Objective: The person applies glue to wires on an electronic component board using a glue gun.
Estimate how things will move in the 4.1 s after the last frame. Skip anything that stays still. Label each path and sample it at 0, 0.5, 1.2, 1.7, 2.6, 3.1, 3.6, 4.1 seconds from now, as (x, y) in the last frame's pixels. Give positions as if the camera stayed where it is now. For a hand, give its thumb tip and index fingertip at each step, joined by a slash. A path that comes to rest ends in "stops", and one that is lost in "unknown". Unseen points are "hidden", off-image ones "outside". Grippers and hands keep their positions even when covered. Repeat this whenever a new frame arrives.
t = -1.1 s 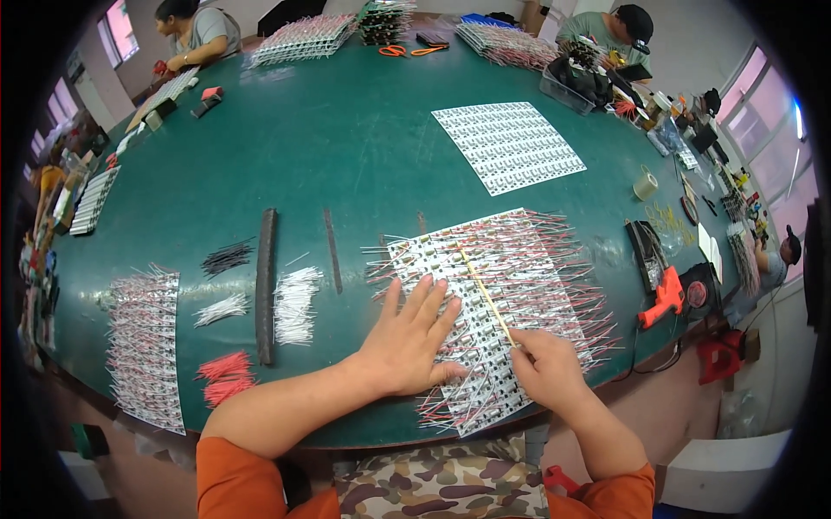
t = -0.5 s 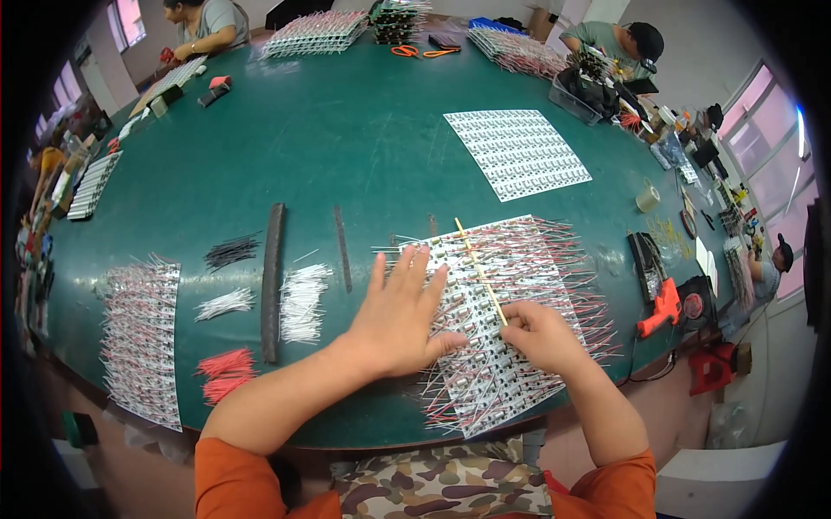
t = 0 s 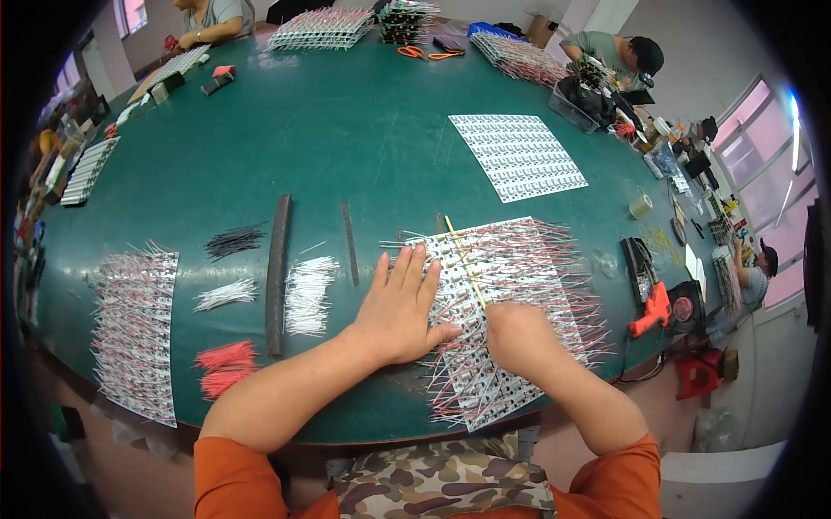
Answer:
thin wooden stick: (467, 266) (463, 265) (436, 264) (403, 327) (601, 342) (597, 344) (624, 245) (621, 247)
right hand: (498, 330)/(497, 326) (482, 331)/(480, 319) (463, 330)/(463, 322) (458, 392)/(448, 366) (588, 400)/(595, 382) (588, 400)/(594, 383) (622, 276)/(623, 269) (640, 309)/(657, 319)

